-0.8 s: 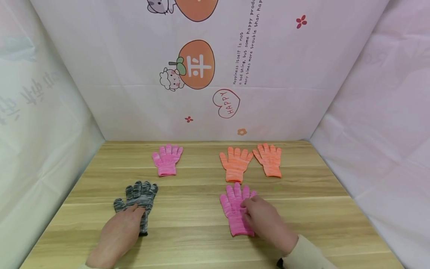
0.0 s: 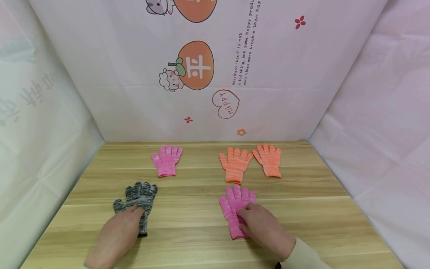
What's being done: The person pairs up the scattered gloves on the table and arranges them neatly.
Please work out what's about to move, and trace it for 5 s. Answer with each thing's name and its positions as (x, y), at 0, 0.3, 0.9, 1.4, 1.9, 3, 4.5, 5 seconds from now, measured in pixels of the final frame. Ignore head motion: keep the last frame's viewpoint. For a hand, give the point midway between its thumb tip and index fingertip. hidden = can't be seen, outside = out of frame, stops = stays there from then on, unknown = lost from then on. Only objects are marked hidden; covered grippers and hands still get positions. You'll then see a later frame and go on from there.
left hand: (144, 215) (143, 216) (146, 211) (150, 190) (154, 180) (162, 172) (162, 170) (163, 168)
right hand: (243, 223) (243, 223) (243, 222) (243, 223) (245, 216) stops

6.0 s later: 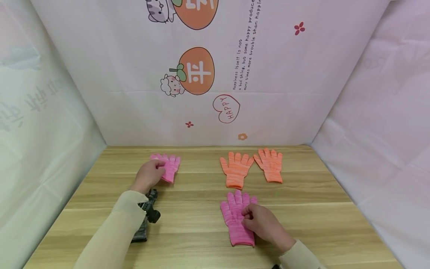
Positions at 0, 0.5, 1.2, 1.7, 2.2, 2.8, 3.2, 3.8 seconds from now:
pink knit glove: (169, 168) (172, 169) (184, 177) (189, 189) (195, 202) (200, 215) stops
left hand: (168, 165) (175, 165) (186, 175) (192, 188) (197, 204) (202, 221) (201, 226) (194, 225)

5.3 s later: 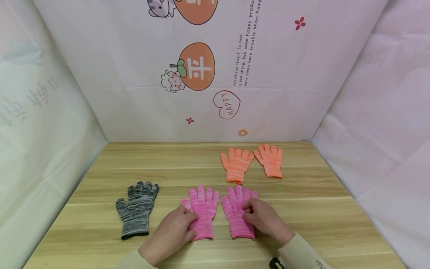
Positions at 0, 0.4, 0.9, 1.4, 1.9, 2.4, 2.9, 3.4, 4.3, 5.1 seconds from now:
pink knit glove: (202, 214) (202, 213) (202, 213) (202, 213) (202, 212) (204, 209) (204, 205) (205, 203) (205, 203) (202, 207)
pink knit glove: (239, 213) (239, 213) (239, 213) (239, 213) (240, 214) (242, 217) (242, 218) (244, 217) (240, 202) (220, 195)
left hand: (201, 225) (201, 225) (201, 225) (201, 225) (202, 223) (203, 221) (204, 217) stops
right hand: (248, 214) (248, 214) (248, 214) (254, 212) (258, 218) (258, 219) (257, 219) (259, 215) (255, 200) (234, 196)

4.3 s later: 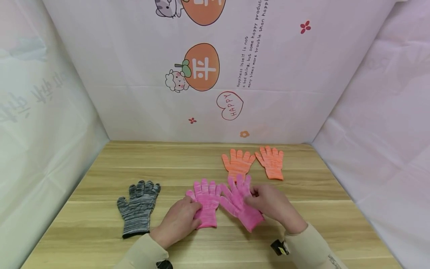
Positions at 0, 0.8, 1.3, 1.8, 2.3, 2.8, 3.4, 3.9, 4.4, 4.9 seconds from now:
pink knit glove: (206, 204) (204, 207) (202, 212) (204, 219) (205, 223) (205, 223) hidden hidden hidden hidden
pink knit glove: (242, 203) (222, 196) (211, 194) (206, 193) (205, 195) (205, 199) (206, 202) stops
left hand: (205, 215) (204, 217) (203, 213) (198, 200) (198, 199) (198, 201) (199, 204) (199, 206) (200, 213) (206, 227)
right hand: (257, 201) (237, 197) (225, 194) (217, 193) (216, 193) (215, 198) (216, 203) stops

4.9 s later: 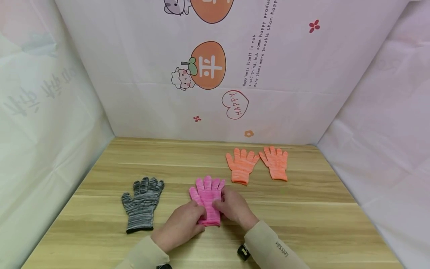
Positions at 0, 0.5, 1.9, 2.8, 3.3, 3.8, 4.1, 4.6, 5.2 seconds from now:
left hand: (209, 225) (208, 224) (205, 212) (205, 208) (215, 216) (213, 221) (214, 222) (216, 227) (217, 229)
right hand: (219, 201) (223, 203) (216, 222) (216, 222) (218, 221) (219, 221) (219, 220) (231, 186) (228, 185)

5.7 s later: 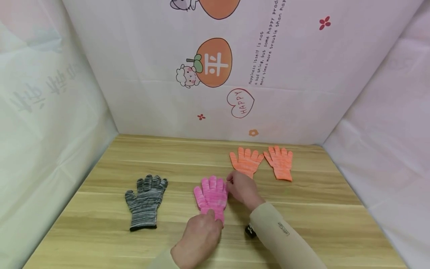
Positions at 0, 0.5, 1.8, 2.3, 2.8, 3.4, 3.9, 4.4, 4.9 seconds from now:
left hand: (219, 229) (218, 230) (219, 229) (219, 229) (219, 230) (220, 223) (215, 220) stops
right hand: (230, 185) (225, 194) (224, 179) (217, 177) (217, 177) (217, 179) (216, 181) (212, 179) (207, 180)

